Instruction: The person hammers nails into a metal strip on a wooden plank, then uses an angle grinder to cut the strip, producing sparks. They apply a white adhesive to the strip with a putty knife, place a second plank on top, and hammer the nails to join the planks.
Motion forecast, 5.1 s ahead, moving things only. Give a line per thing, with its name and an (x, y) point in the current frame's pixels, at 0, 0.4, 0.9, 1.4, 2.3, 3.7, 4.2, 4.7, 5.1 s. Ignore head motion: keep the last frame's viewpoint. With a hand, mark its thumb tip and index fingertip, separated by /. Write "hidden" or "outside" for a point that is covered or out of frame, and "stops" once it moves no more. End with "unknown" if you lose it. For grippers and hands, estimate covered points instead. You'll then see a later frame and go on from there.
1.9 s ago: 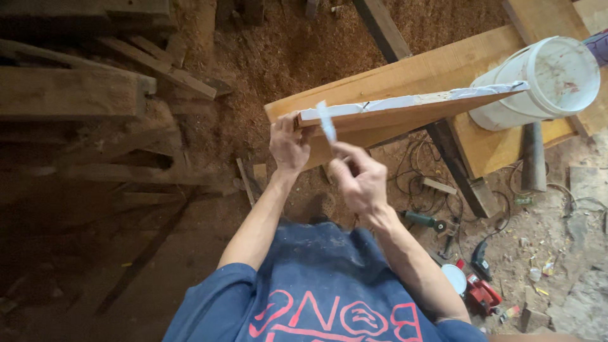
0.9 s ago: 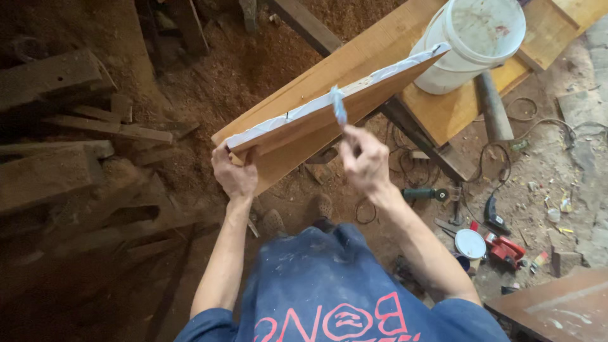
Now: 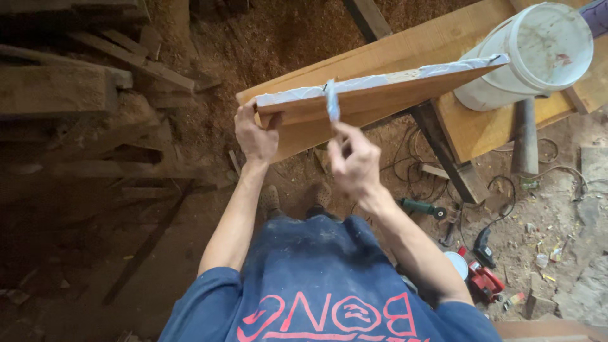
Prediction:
short wooden plank: (371, 98) (374, 95) (375, 94) (376, 96) (362, 96) (355, 98) (356, 99) (368, 98) (368, 101)
glue spreader stick: (334, 114) (304, 104) (303, 141) (332, 106) (390, 94) (496, 92) (523, 86) (460, 96) (450, 116)
right hand: (334, 143)/(336, 125) (302, 131)/(307, 113) (307, 158)/(304, 150) (333, 139)/(337, 127) (392, 125)/(394, 108) (493, 108)/(497, 96) (524, 108)/(523, 98) (484, 111)/(482, 98) (445, 145)/(448, 136)

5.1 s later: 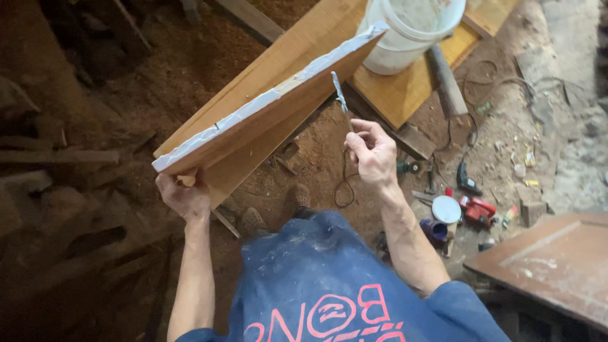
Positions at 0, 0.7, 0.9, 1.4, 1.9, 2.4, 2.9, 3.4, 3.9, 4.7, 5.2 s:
short wooden plank: (275, 116) (276, 121) (278, 110) (307, 90) (297, 79) (282, 115) (274, 107) (318, 92) (314, 84) (328, 90) (323, 98)
glue spreader stick: (344, 106) (430, 95) (436, 35) (396, 44) outside (449, 29) (410, 76) (379, 85) (368, 81) (360, 99) (362, 90)
left hand: (200, 164)/(175, 162) (204, 182)/(164, 186) (273, 154)/(256, 139) (339, 101)/(335, 77) (347, 95)/(348, 77) (322, 97)/(318, 45) (332, 68)/(341, 9) (318, 78)/(331, 32) (307, 87)/(309, 49) (322, 91)/(315, 60) (318, 94)/(317, 61)
right hand: (351, 135)/(352, 124) (433, 119)/(434, 111) (451, 50)/(447, 42) (412, 22)/(411, 22) outside (455, 51)/(460, 38) (414, 92)/(409, 83) (389, 109)/(384, 98) (376, 107)/(373, 94) (364, 122)/(365, 109) (375, 115)/(367, 104)

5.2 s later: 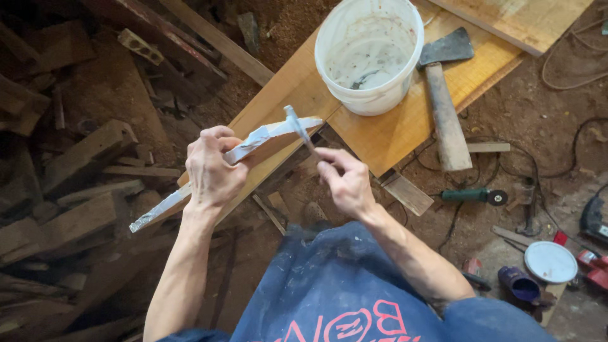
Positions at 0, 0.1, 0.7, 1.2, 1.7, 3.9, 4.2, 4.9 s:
short wooden plank: (247, 160) (245, 160) (241, 158) (244, 161) (242, 159) hidden (209, 162) (210, 166)
glue spreader stick: (306, 139) (290, 150) (338, 143) (313, 148) (320, 136) (363, 165) (342, 157) (382, 180)
right hand: (320, 164)/(317, 151) (311, 180)/(304, 165) (345, 165)/(346, 153) (330, 175)/(326, 160) (335, 165)/(334, 153) (376, 182)/(373, 171) (363, 178)/(352, 163) (390, 211)/(386, 192)

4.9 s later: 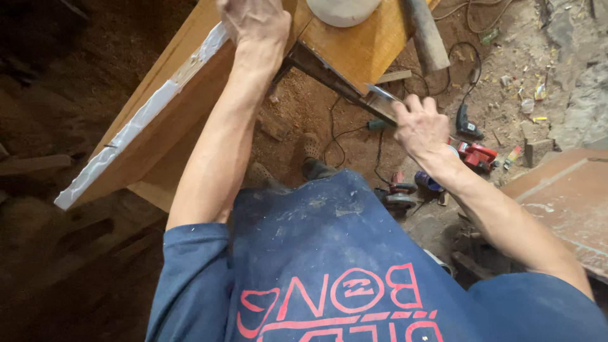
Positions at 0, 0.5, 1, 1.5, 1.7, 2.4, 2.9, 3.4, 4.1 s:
short wooden plank: (176, 123) (186, 111) (188, 101) (195, 111) (185, 108) (180, 100) (188, 101) (200, 90) (201, 88)
glue spreader stick: (389, 98) (327, 72) (342, 34) (340, 32) (339, 31) (338, 28) outside outside outside
white plastic bucket: (342, 10) (342, 10) (342, 10) (342, 10) (342, 10) (342, 10) (342, 10) (342, 10) outside
left hand: (261, 7)/outside (247, 13)/outside (257, 12)/outside (258, 22)/outside (255, 14)/outside (252, 6)/outside (252, 15)/outside (253, 7)/outside (255, 3)/outside
right hand: (400, 127)/(394, 109) (348, 90)/(342, 76) (366, 49)/(352, 37) outside outside (359, 41)/(346, 31) outside outside outside

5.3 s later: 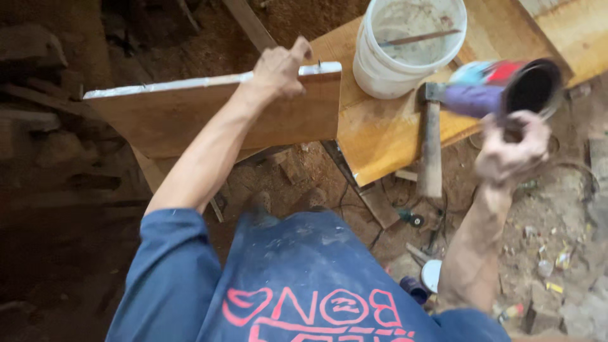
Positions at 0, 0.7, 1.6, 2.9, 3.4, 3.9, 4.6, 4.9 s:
short wooden plank: (223, 114) (267, 138) hidden (230, 170) (229, 157) (233, 174) (246, 240) (253, 241)
purple open can: (503, 90) (337, 277) (358, 279) hidden hidden hidden (348, 267) (348, 267)
left hand: (299, 88)/(302, 53) (311, 108)/(316, 60) (353, 309)/(362, 292) (212, 229)/(204, 220) (175, 188)/(152, 176) (167, 179)/(144, 175) (182, 268)/(188, 261) (193, 265)/(196, 258)
right hand: (493, 126)/(510, 121) (328, 294)/(341, 292) (338, 278)/(343, 279) (322, 241)/(319, 243) (321, 156)/(323, 161) (307, 187)/(321, 175) (334, 237)/(335, 224) (341, 232)/(343, 222)

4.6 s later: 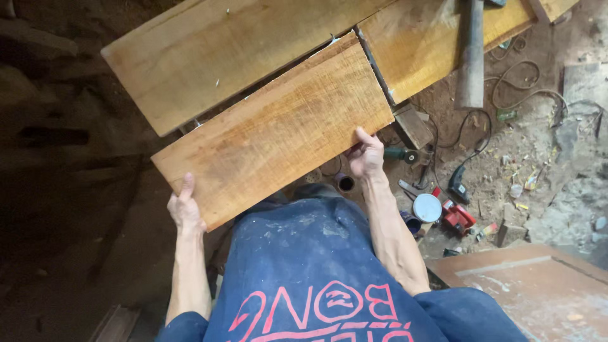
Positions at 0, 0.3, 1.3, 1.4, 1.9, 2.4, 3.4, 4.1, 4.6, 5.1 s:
short wooden plank: (275, 128) (279, 134) (285, 132) (285, 132) (287, 132) (291, 133) (292, 133) (286, 130) stops
wooden-handled hatchet: (473, 48) (473, 48) (473, 48) (473, 48) (473, 48) (473, 48) (473, 48) (473, 48) (473, 48) (485, 64)
left hand: (189, 174)/(188, 172) (199, 172)/(196, 170) (205, 166)/(204, 168) (206, 166)/(205, 169) (206, 163)/(205, 165) (208, 164)/(205, 169) (206, 173)/(203, 172) (206, 169)/(202, 172) (204, 170)/(203, 174) (208, 166)/(207, 175)
right hand: (361, 129)/(358, 118) (362, 128)/(360, 120) (375, 125)/(369, 120) (375, 124)/(370, 118) (376, 128)/(369, 120) (376, 130)/(372, 123) (367, 126)/(367, 118) (368, 123)/(368, 116) (362, 116)/(358, 112) (475, 87)/(498, 80)

